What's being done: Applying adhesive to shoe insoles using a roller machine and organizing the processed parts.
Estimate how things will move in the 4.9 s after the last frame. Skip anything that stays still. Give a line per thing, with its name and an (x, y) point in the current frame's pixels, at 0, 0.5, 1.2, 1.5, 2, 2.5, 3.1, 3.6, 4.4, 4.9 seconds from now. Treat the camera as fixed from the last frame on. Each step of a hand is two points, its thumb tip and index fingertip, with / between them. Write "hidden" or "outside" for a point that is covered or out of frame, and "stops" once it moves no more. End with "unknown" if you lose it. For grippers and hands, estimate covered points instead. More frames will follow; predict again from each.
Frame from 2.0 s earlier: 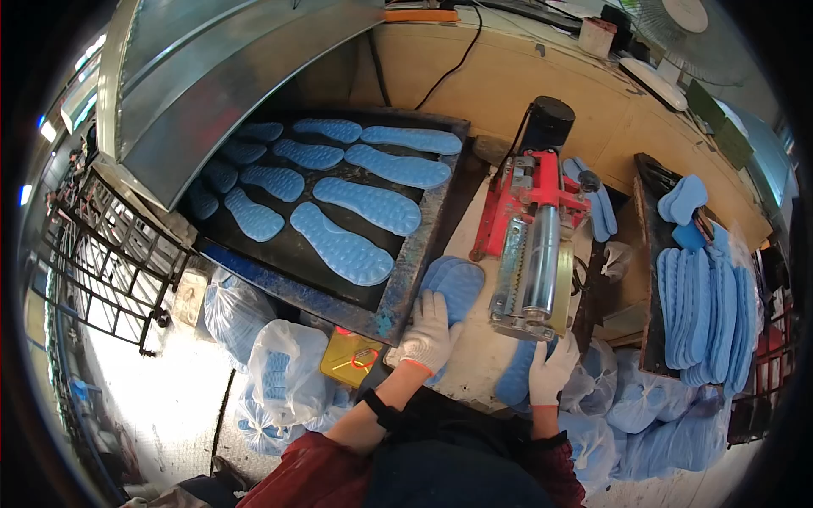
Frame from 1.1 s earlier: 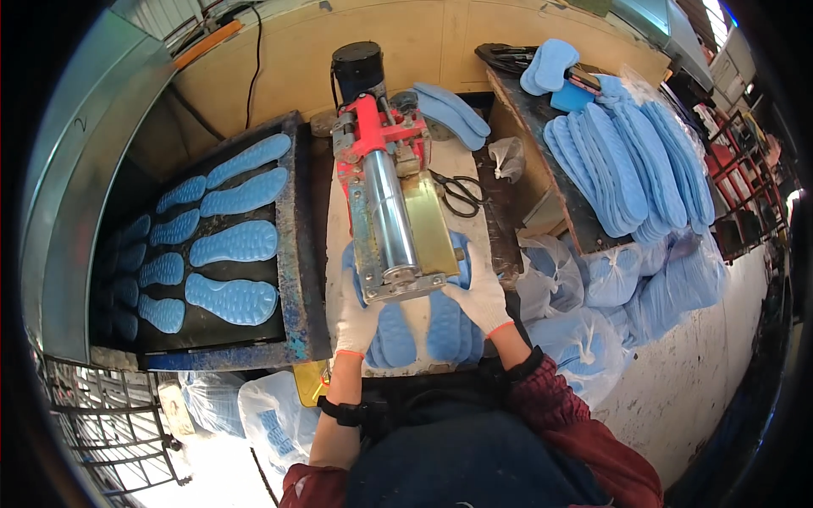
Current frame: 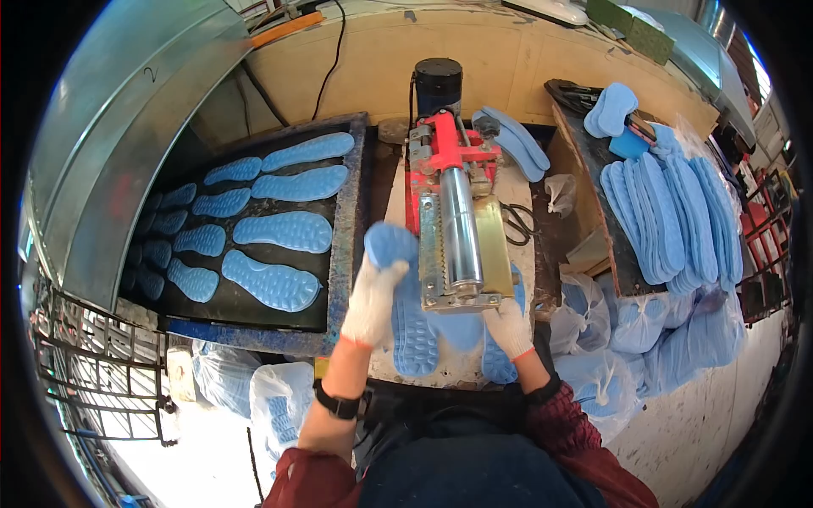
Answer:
blue textured insole: (413, 273) (412, 241) (407, 251) (416, 255) (409, 290) (385, 247) (391, 243) (423, 264) (404, 258) (374, 257)
left hand: (405, 264)/(400, 238) (417, 255)/(417, 224) (401, 236)/(414, 204) (408, 254)/(429, 227) (401, 289)/(427, 262) (376, 251)/(371, 221) (383, 252)/(393, 236) (442, 282)/(432, 241) (375, 243)/(401, 238) (329, 255)/(367, 231)
right hand: (479, 309)/(480, 304) (481, 309)/(487, 310) (481, 308)/(488, 311) (481, 309)/(487, 310) (481, 309)/(487, 309) (481, 307)/(486, 308) (478, 310)/(484, 305) (492, 294)/(494, 279) (486, 310)/(488, 310) (483, 307)/(484, 299)

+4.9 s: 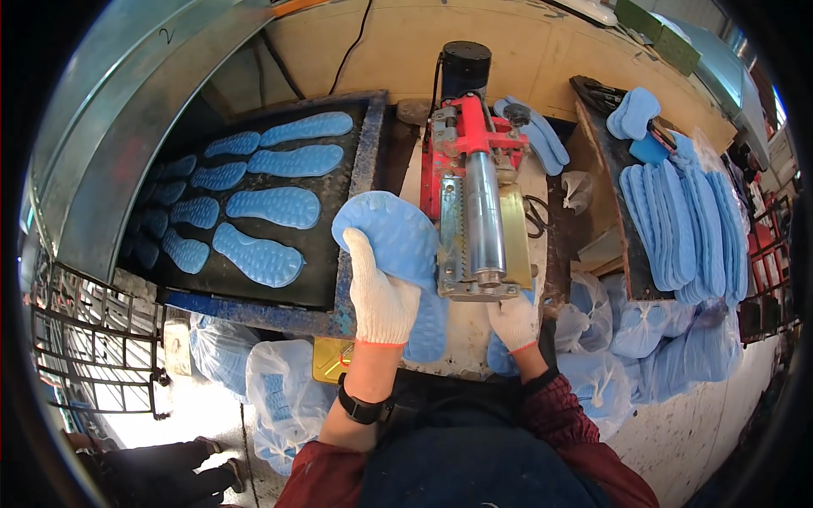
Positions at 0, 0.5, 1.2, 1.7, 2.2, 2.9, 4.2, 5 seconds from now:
blue textured insole: (391, 237) (395, 240) (405, 228) (379, 228) (416, 213) (380, 277) (401, 287) (404, 223)
left hand: (346, 232)/(385, 211) (427, 261)/(421, 234) (389, 236)/(407, 221) (364, 234)/(374, 213) (403, 217)/(402, 199) (410, 282)/(410, 263) (419, 282)/(418, 246) (392, 229)/(406, 216)

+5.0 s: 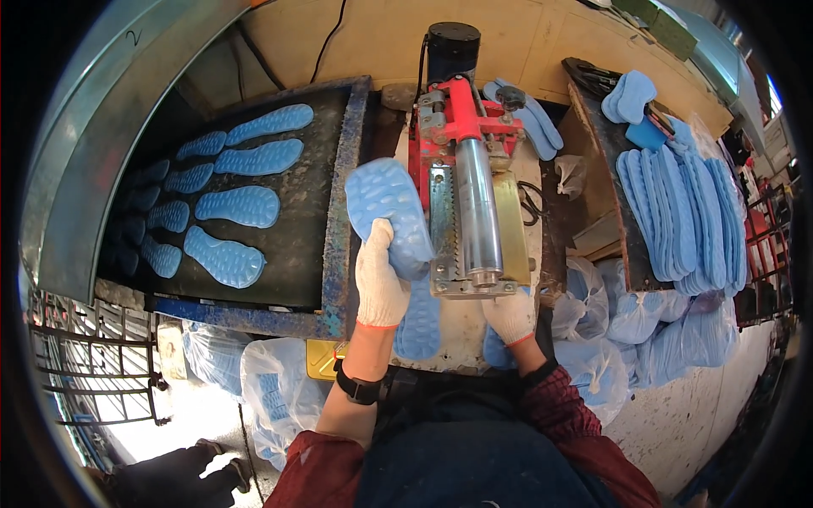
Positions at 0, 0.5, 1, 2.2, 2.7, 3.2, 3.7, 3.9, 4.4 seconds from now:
blue textured insole: (390, 216) (361, 229) (341, 220) (425, 281) (392, 261) (414, 262) (582, 337) (591, 338) (604, 346)
left hand: (376, 223)/(392, 208) (354, 241)/(375, 222) (367, 248)/(351, 228) (443, 313)/(435, 306) (416, 307)/(396, 283) (418, 309)/(415, 291) (570, 337)/(570, 337) (586, 336)/(585, 335) (558, 345)/(561, 317)
right hand: (486, 293)/(487, 291) (486, 290)/(489, 284) (466, 295)/(463, 287) (519, 306)/(511, 297) (526, 304)/(506, 326) (531, 305)/(510, 321) (571, 329)/(559, 298) (594, 336)/(578, 300) (644, 324)/(620, 288)

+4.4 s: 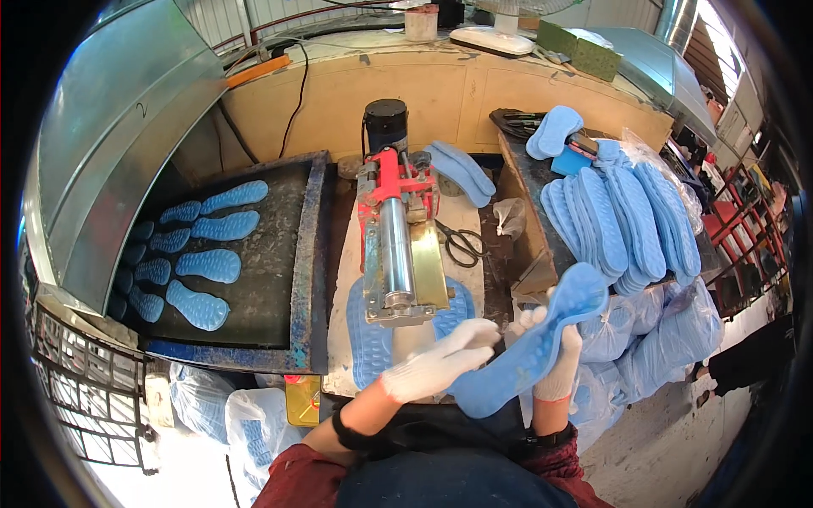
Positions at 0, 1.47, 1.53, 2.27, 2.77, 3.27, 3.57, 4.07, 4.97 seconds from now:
blue textured insole: (533, 349) (372, 268) (353, 282) (301, 289) (274, 293) stops
blue textured insole: (453, 315) hidden hidden hidden (448, 309) (492, 254) (444, 251) (385, 274) (287, 251)
left hand: (487, 354)/(494, 333) (330, 273)/(345, 254) (325, 283)/(347, 267) (290, 293)/(274, 277) (242, 281)/(256, 281) (275, 288)/(267, 263) (325, 244)/(330, 207) (329, 273)/(347, 252) (240, 241)/(260, 234)
right hand: (572, 324)/(548, 299) (472, 316)/(465, 317) (456, 321)/(451, 319) (390, 325)/(407, 304) (440, 315)/(451, 296) (517, 278)/(515, 254) (464, 273)/(457, 249) (453, 323)/(462, 303) (449, 336)/(462, 311)

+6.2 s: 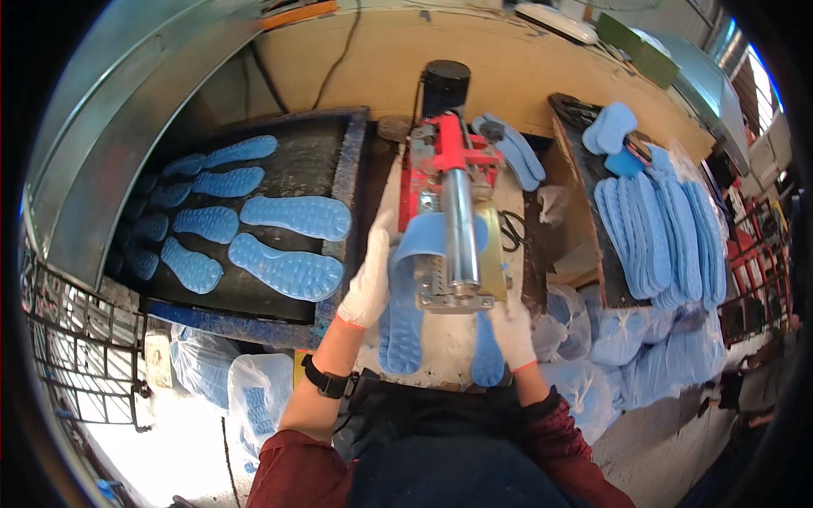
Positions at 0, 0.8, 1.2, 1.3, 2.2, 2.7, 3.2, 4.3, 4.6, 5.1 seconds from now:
blue textured insole: (426, 237) (320, 171) (300, 174) (333, 177) (284, 181) stops
blue textured insole: (404, 317) (446, 339) (514, 279) (545, 262) (396, 298) (332, 143) (326, 136) (289, 151) stops
left hand: (389, 241)/(389, 219) (283, 157)/(306, 146) (291, 151)/(298, 146) (316, 154)/(316, 151) (369, 277)/(404, 278) (297, 126)/(325, 119) (317, 111)/(308, 121) outside outside outside
right hand: (492, 302)/(490, 297) (452, 313)/(456, 296) (522, 289)/(529, 263) (555, 269)/(556, 244) (483, 313)/(490, 295) (486, 319)/(493, 305) (495, 321)/(502, 310) (482, 299)/(490, 283) (478, 302)/(484, 286) (483, 307)/(493, 295)

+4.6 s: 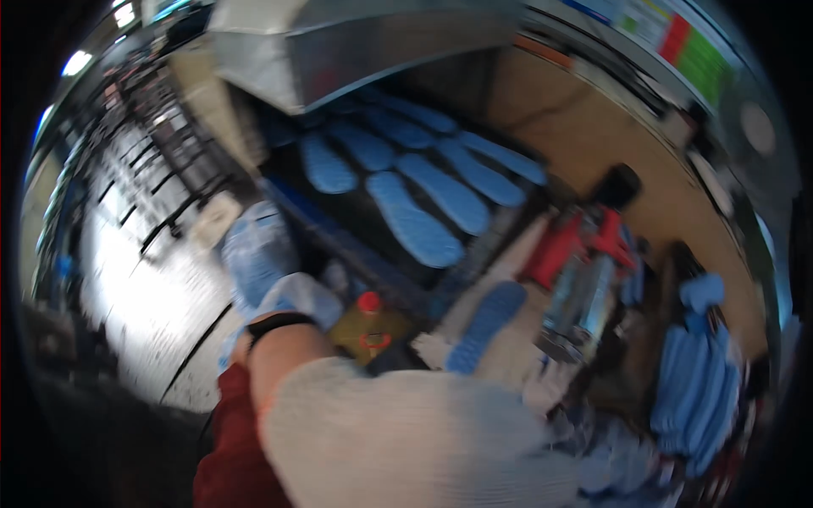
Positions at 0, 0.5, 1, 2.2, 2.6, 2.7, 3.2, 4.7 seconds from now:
blue textured insole: (520, 414) (520, 414) (520, 414) (520, 414) (525, 400) (529, 405) (503, 364) (578, 291)
left hand: outside (453, 471)/(522, 443) (589, 346)/(623, 332) (526, 158)/(521, 138) (494, 323)/(491, 308) (497, 335)/(494, 324) (510, 351)/(503, 347) (560, 299)/(558, 280)
right hand: (542, 364)/(554, 355) (543, 371)/(555, 366) (543, 372)/(556, 365) (526, 388)/(539, 380) (540, 373)/(567, 364) (547, 378)/(579, 369) (526, 362)/(526, 357) (541, 373)/(543, 369)

